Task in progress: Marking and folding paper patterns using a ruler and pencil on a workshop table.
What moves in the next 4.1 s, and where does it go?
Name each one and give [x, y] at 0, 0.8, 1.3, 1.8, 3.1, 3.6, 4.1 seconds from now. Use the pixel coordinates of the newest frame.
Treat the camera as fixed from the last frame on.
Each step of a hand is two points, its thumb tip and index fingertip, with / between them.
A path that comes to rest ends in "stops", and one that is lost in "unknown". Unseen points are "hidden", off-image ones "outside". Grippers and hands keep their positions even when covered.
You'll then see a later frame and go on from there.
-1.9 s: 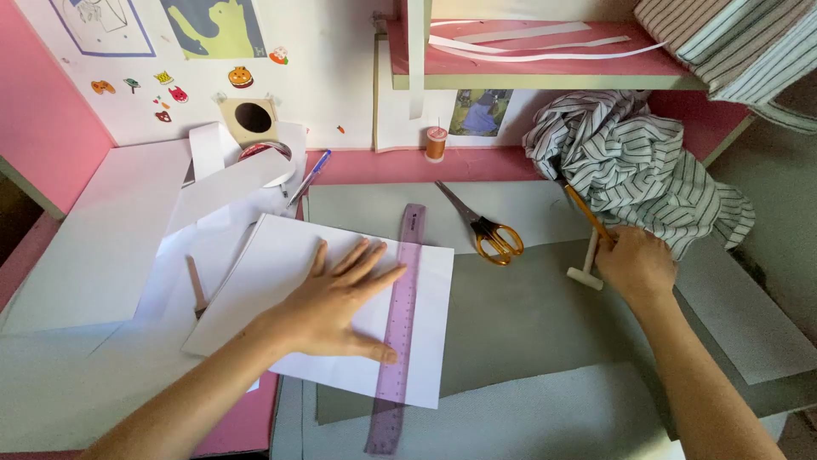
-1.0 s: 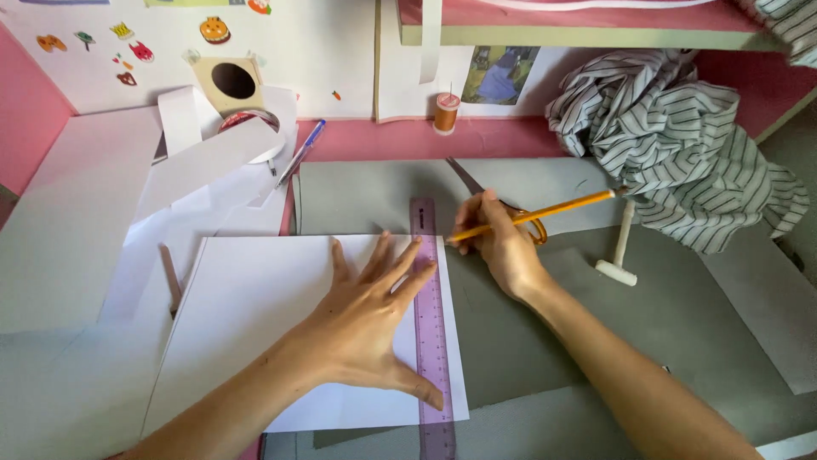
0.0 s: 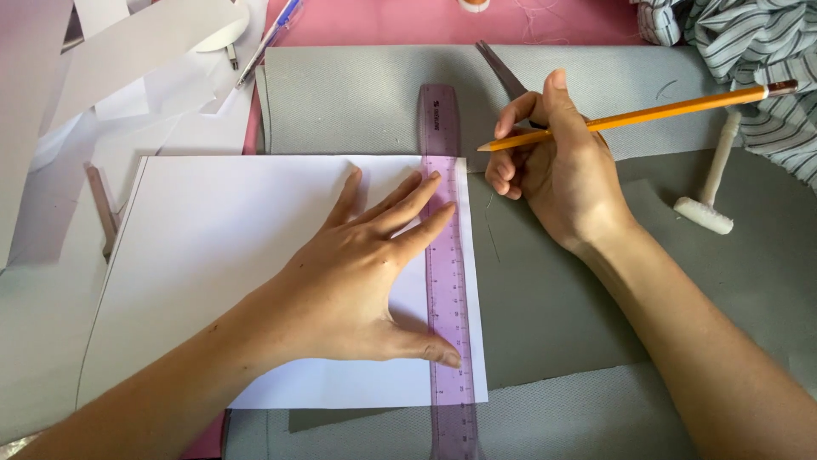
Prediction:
translucent purple ruler: [447, 268] [445, 277] [449, 296] [450, 325] [452, 310] stops
left hand: [457, 372]/[451, 205] [457, 395]/[453, 213] [467, 349]/[456, 210] [455, 340]/[454, 203] [452, 382]/[452, 194] stops

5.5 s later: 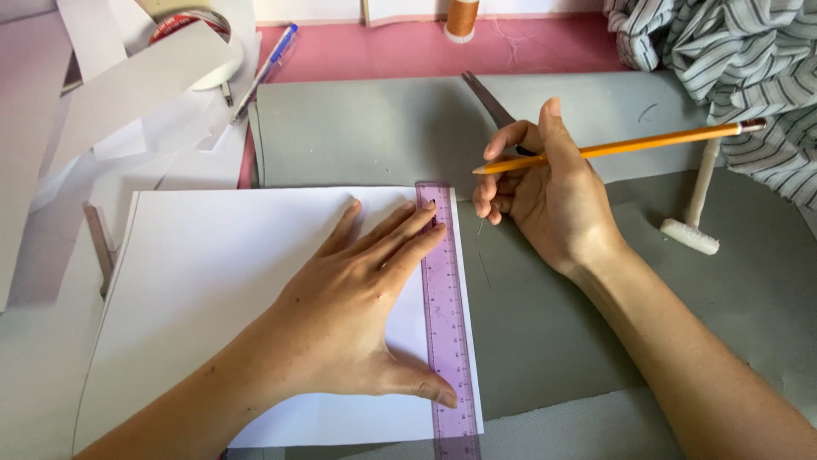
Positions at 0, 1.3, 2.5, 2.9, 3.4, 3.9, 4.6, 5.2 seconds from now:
orange pencil: [619, 147] [589, 184] [579, 184] [579, 185] [590, 197] [594, 201] [590, 200] [576, 198]
translucent purple ruler: [447, 345] [334, 332] [336, 327] [332, 331] [279, 319] [323, 321] [333, 343] [330, 329]
left hand: [451, 413]/[439, 227] [333, 399]/[334, 203] [334, 400]/[334, 204] [328, 401]/[331, 205] [310, 321]/[326, 209] [323, 418]/[339, 249] [330, 394]/[337, 228] [329, 384]/[331, 226]
right hand: [554, 100]/[493, 158] [509, 138]/[454, 193] [512, 138]/[455, 191] [508, 140]/[455, 192] [449, 177]/[440, 207] [448, 179]/[442, 212] stops

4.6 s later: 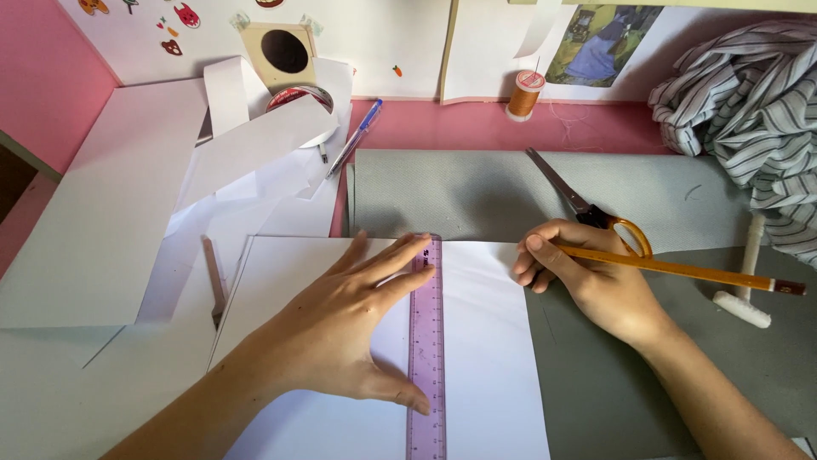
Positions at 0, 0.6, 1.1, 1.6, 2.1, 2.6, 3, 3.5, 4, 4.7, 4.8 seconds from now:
orange pencil: [664, 266] [649, 262] [647, 263] [645, 260] [638, 261] [636, 260] [659, 279] [586, 320] [584, 309] [579, 306] [578, 306]
right hand: [530, 238]/[519, 266] [529, 235]/[518, 266] [529, 237]/[519, 266] [528, 236]/[521, 261] [529, 239]/[519, 258] [530, 236]/[519, 257] [605, 209]/[584, 217] [438, 314]/[473, 324] [447, 308]/[496, 329] [444, 312]/[491, 335] [444, 312]/[490, 336]

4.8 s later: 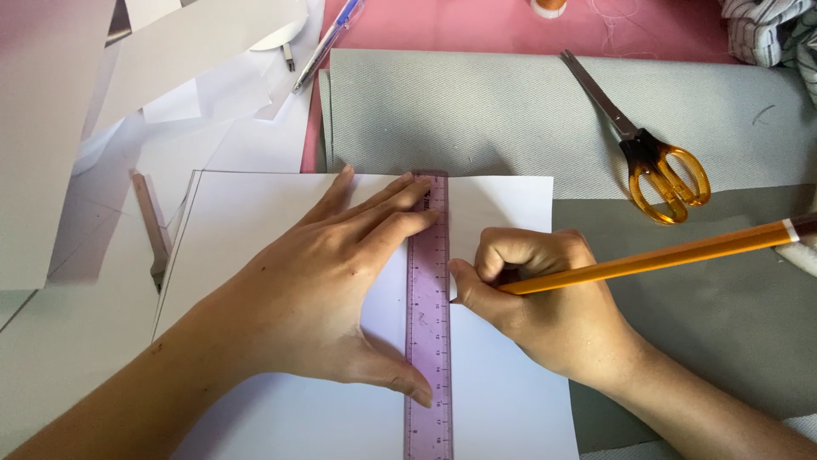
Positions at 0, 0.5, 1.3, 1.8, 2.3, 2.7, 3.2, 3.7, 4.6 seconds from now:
orange pencil: [634, 263] [634, 263] [632, 264] [666, 241] [572, 284] [686, 412] outside [665, 270] [637, 269]
translucent purple ruler: [428, 340] [428, 335] [429, 337] [419, 345] [397, 360] [405, 345] [445, 372] [455, 350] [453, 328]
white paper sheet: [365, 307] [364, 304] [365, 306] [365, 313] [377, 322] [449, 236] [462, 272] [468, 263] [463, 253]
left hand: [421, 417]/[432, 220] [423, 417]/[431, 220] [422, 414]/[429, 220] [415, 418]/[432, 227] [390, 402]/[434, 227] [416, 335]/[407, 183] [453, 418]/[442, 256] [466, 429]/[463, 250] [459, 423]/[455, 233]
right hand: [451, 267]/[512, 299] [451, 267]/[513, 298] [450, 268]/[511, 299] [495, 206]/[501, 242] [494, 217]/[526, 217] [599, 307]/[618, 322] outside/[743, 252] [491, 246]/[512, 270] [491, 234]/[523, 278]

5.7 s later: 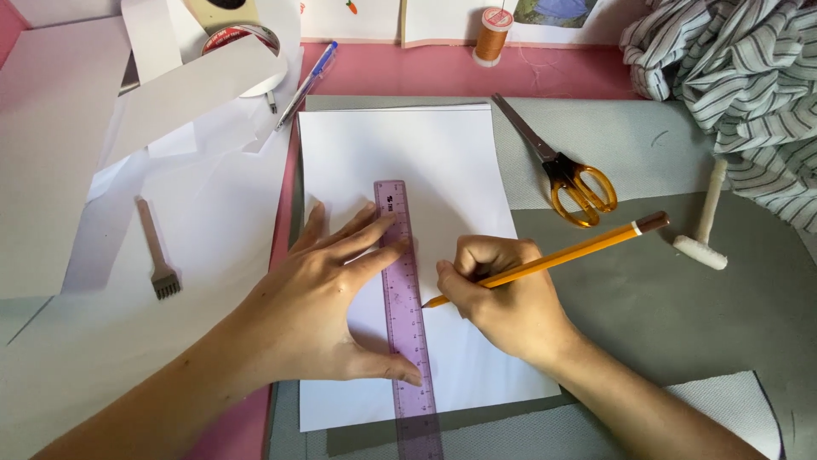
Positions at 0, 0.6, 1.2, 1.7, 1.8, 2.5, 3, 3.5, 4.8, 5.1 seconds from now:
orange pencil: [546, 262] [548, 261] [556, 258] [544, 262] [543, 262] [550, 270] [545, 258] [596, 307] [589, 382] [584, 380]
translucent purple ruler: [407, 319] [407, 321] [406, 322] [406, 322] [406, 322] [407, 324] [405, 323] [404, 332] [405, 340] [403, 340]
right hand: [439, 265]/[482, 293] [442, 264]/[482, 293] [445, 244]/[474, 283] [435, 240]/[456, 277] [435, 240]/[457, 277] [437, 244]/[460, 278] [440, 265]/[480, 296] [451, 288]/[479, 314] [464, 357]/[511, 405] [463, 359]/[515, 400]

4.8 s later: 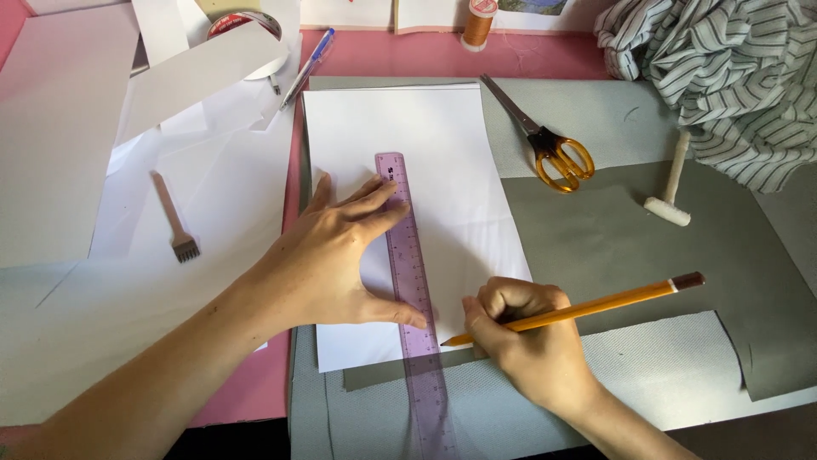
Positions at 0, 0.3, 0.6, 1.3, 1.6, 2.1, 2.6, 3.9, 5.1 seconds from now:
orange pencil: [573, 310] [569, 311] [572, 313] [612, 298] [605, 304] [593, 332] [520, 155] [469, 218] [462, 224]
translucent purple ruler: [411, 291] [409, 291] [409, 293] [295, 287] [303, 300] stops
white paper sheet: [412, 215] [410, 216] [410, 216] [407, 218] [410, 217] [426, 229] [438, 230] [445, 260] [446, 262]
left hand: [419, 338]/[406, 208] [419, 337]/[406, 207] [418, 336]/[404, 209] [266, 246]/[272, 189] [317, 179]/[322, 172] [314, 195]/[360, 160] [352, 306]/[343, 182] [328, 286]/[349, 185] [330, 287]/[347, 184]
right hand: [465, 300]/[507, 336] [464, 303]/[511, 332] [464, 304]/[509, 339] [556, 241]/[535, 287] [535, 248]/[523, 285] [530, 274]/[509, 307] [472, 146]/[481, 132] [443, 201]/[449, 212] [437, 210]/[444, 223]

